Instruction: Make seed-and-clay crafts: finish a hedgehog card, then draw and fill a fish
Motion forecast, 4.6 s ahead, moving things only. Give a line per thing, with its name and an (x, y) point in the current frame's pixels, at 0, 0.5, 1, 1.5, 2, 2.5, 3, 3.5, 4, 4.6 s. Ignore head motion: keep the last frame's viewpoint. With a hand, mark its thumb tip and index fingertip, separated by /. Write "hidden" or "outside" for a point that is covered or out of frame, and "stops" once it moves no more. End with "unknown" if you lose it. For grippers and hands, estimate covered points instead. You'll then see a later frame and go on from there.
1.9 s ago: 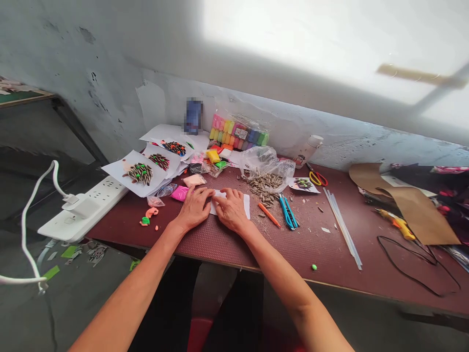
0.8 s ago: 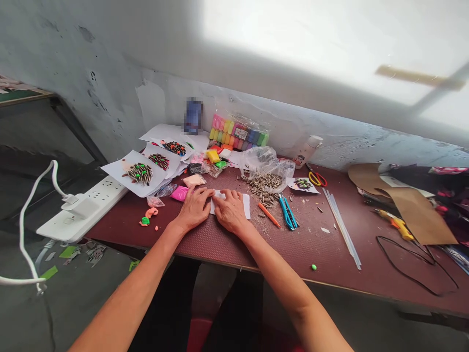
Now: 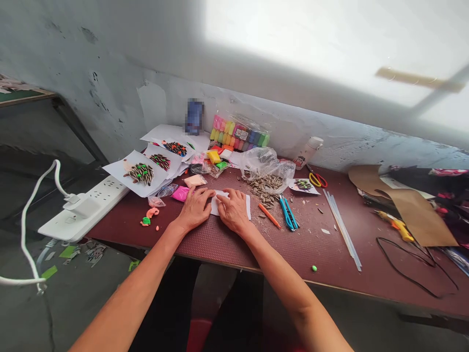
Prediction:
right hand: (219, 202)/(215, 199) (218, 203)/(214, 197) (219, 204)/(216, 198) (241, 192)/(237, 182) (223, 205)/(218, 204) (219, 208)/(214, 205) (218, 207)/(214, 201) (218, 208)/(214, 203) (216, 205)/(213, 199) (220, 204)/(216, 201)

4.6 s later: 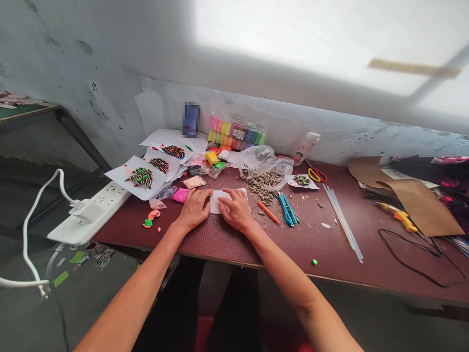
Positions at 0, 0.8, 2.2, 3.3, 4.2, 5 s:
left hand: (208, 201)/(215, 192) (208, 201)/(215, 193) (208, 202)/(216, 194) (207, 198)/(210, 198) (203, 199)/(210, 197) (196, 195)/(204, 193)
right hand: (219, 203)/(216, 200) (225, 203)/(222, 199) (216, 204)/(212, 199) (243, 194)/(238, 184) (245, 194)/(240, 183) (245, 193)/(239, 188)

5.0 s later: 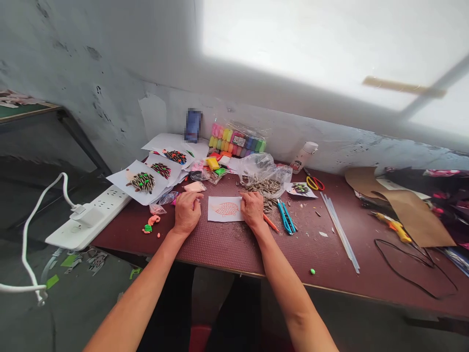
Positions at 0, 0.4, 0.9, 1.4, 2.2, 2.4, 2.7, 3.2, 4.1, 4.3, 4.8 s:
peach clay packet: (195, 187) (195, 187) (198, 185) (209, 180) (214, 187) (212, 185) (201, 184) (206, 190) hidden hidden (193, 186)
left hand: (196, 201)/(204, 199) (192, 200)/(201, 196) (195, 190)/(197, 186) (205, 187)/(205, 174) (208, 192)/(214, 179) (205, 191)/(213, 179) (197, 190)/(204, 180) (202, 187)/(206, 185) (204, 184)/(204, 185) (203, 183)/(204, 184) (201, 176)/(203, 174)
right hand: (243, 200)/(238, 194) (244, 201)/(238, 194) (244, 200)/(238, 196) (244, 200)/(238, 195) (237, 192)/(234, 187) (231, 188)/(227, 185) (232, 191)/(226, 188) stops

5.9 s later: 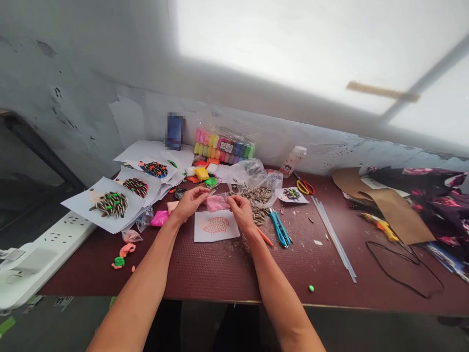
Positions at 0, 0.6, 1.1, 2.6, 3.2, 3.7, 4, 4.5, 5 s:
left hand: (211, 193)/(210, 191) (216, 202)/(217, 198) (215, 204)/(217, 195) (218, 203)/(218, 207) (220, 203)/(220, 206) (212, 190)/(210, 198) stops
right hand: (227, 197)/(225, 203) (226, 196)/(226, 204) (220, 203)/(223, 207) (219, 202)/(221, 205) (226, 202)/(224, 200) (223, 201)/(225, 207) (221, 204)/(221, 207) (221, 204)/(221, 205) (220, 208)/(215, 201)

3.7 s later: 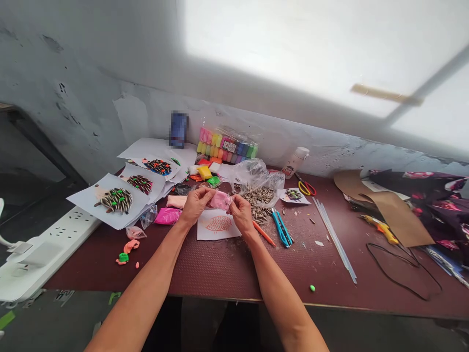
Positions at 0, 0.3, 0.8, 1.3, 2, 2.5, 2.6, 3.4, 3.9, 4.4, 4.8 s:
left hand: (216, 189)/(214, 197) (214, 192)/(211, 199) (219, 193)/(214, 200) (217, 192)/(213, 199) (211, 191)/(210, 198) (215, 193)/(214, 194) (216, 194)/(214, 194) (221, 196)/(218, 194) (220, 200)/(218, 197) (222, 201)/(219, 201) (223, 204)/(217, 202)
right hand: (227, 200)/(228, 206) (225, 203)/(224, 206) (224, 204)/(224, 205) (223, 208)/(218, 200) (223, 202)/(224, 202) (222, 202)/(220, 197) (221, 203)/(219, 197) (219, 202)/(220, 196) (217, 205)/(218, 201) (218, 206)/(218, 204) (218, 207)/(219, 206)

